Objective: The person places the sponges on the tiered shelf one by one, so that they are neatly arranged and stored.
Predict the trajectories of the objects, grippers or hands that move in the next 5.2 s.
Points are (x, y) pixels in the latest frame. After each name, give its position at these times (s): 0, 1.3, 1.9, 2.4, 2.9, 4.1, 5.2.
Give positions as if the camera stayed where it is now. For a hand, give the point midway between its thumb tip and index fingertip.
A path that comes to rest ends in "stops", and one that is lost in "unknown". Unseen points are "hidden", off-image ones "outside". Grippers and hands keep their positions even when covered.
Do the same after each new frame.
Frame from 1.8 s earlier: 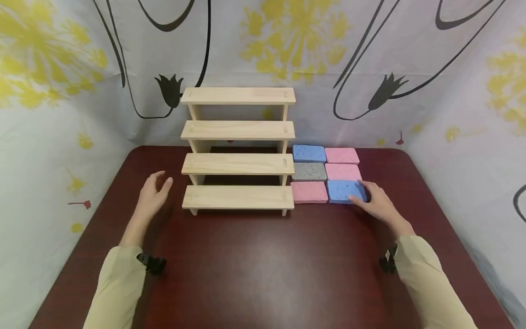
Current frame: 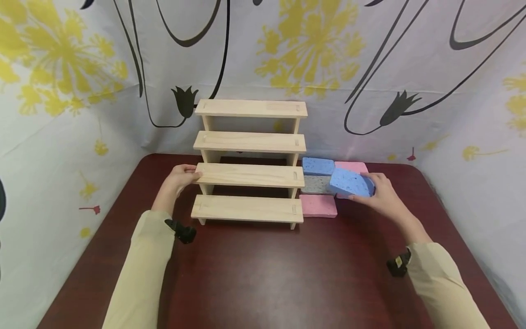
blue sponge: (352, 183) (315, 136) (282, 118) (257, 104) (238, 102) (233, 103) (233, 103)
right hand: (362, 185) (324, 139) (291, 121) (265, 106) (245, 103) (270, 113) (333, 151)

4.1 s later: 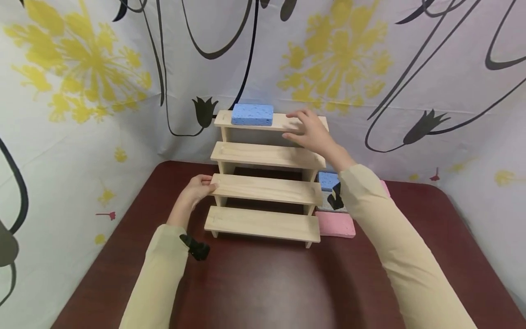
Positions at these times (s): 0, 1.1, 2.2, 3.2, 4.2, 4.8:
dark pink sponge: (335, 224) (335, 224) (339, 227) (351, 208) (357, 150) (344, 131)
right hand: (290, 126) (354, 167) (347, 229) (362, 209) (369, 154) (356, 133)

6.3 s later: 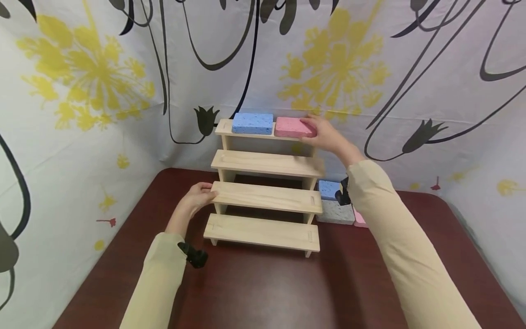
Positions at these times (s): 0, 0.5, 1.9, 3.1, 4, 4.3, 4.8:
light pink sponge: (360, 218) (360, 218) (360, 218) (378, 214) (355, 179) (338, 166) (305, 157)
right hand: (305, 129) (330, 137) (377, 219) (384, 214) (360, 178) (343, 165) (310, 155)

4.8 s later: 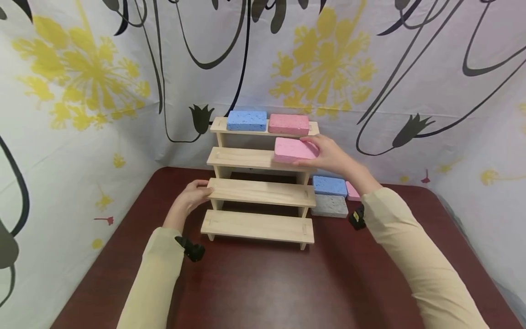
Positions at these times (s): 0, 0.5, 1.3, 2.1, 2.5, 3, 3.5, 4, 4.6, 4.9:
light pink sponge: (297, 152) (268, 151) (245, 153) stops
gray sponge: (330, 206) (330, 206) (330, 206) (330, 206) (330, 206) (330, 206) (331, 204) (327, 205) (339, 191) (342, 176)
right hand: (303, 151) (277, 149) (252, 154) (279, 157) (311, 161) (344, 181) (333, 204) (336, 208) (349, 194) (353, 179)

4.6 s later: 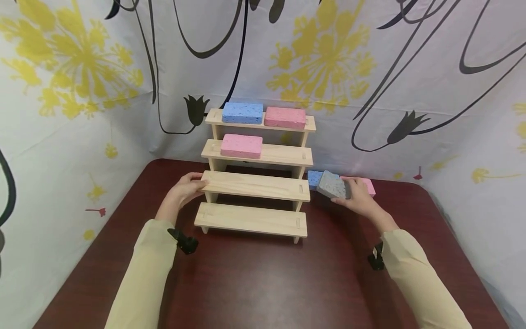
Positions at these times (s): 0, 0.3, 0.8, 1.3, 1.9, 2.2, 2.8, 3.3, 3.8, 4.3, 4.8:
gray sponge: (334, 186) (338, 171) (318, 154) (285, 149) stops
light pink sponge: (363, 186) (363, 186) (363, 186) (363, 186) (363, 186) (363, 186) (363, 186) (359, 184) (356, 189) (361, 199) (359, 197)
right hand: (344, 189) (347, 175) (325, 156) (291, 149) (300, 156) (322, 165) (355, 187) (360, 189) (358, 194) (365, 202) (364, 200)

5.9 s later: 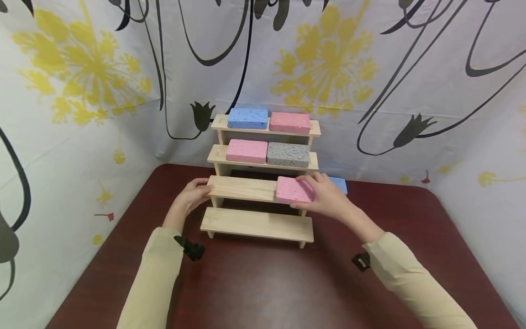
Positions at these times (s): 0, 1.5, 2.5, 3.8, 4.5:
light pink sponge: (296, 191) (242, 185) stops
blue sponge: (336, 186) (336, 186) (336, 186) (331, 203) (335, 193)
right hand: (298, 193) (283, 193) (332, 192) (337, 203) (344, 198)

